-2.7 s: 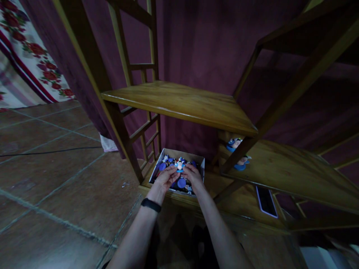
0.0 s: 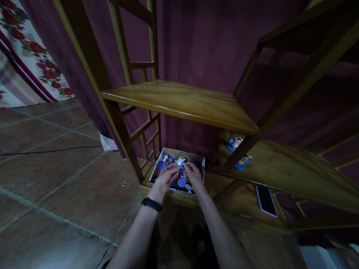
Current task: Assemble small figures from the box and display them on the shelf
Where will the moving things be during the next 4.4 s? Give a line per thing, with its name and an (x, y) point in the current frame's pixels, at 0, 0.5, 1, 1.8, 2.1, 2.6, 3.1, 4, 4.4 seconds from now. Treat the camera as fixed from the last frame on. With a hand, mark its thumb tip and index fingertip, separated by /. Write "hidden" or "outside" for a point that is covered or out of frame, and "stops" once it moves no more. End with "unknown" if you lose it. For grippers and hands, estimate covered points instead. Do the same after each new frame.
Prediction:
right hand: (185, 164)/(184, 164) (185, 166)/(182, 164) (181, 168)/(177, 167) (181, 170)/(175, 168) (183, 168)/(178, 166) (183, 166)/(181, 164) stops

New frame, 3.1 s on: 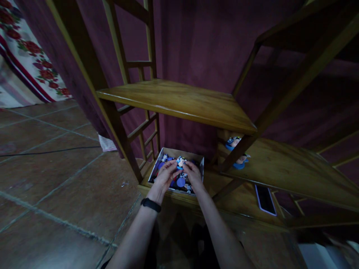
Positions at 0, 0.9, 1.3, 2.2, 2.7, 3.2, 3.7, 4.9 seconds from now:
small white figurine with blue base: (180, 163) (180, 164) (179, 164) (178, 165) (179, 164) (180, 164) (180, 164) (194, 221)
left hand: (178, 165)/(177, 162) (178, 167)/(176, 162) (178, 167)/(175, 163) (177, 167)/(174, 163) (177, 166)/(176, 162) (178, 167)/(177, 162) (177, 167)/(176, 164) (192, 225)/(189, 219)
right hand: (184, 164)/(181, 162) (183, 165)/(181, 162) (183, 166)/(181, 163) (181, 166)/(180, 165) (183, 165)/(182, 163) (184, 165)/(182, 162) (184, 164)/(182, 163) (201, 224)/(197, 217)

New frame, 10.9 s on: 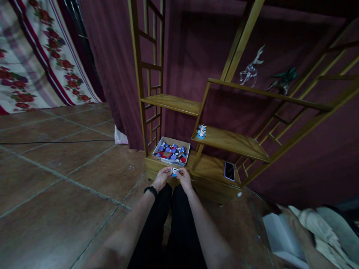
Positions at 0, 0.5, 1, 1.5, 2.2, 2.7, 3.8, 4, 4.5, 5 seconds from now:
left hand: (175, 173)/(174, 170) (175, 170)/(175, 170) (175, 169)/(175, 169) (175, 169)/(175, 168) (176, 171)/(176, 169) (176, 171)/(175, 171) (176, 173)/(175, 169) (176, 171)/(176, 168) (173, 169)/(176, 165) (173, 168)/(176, 163)

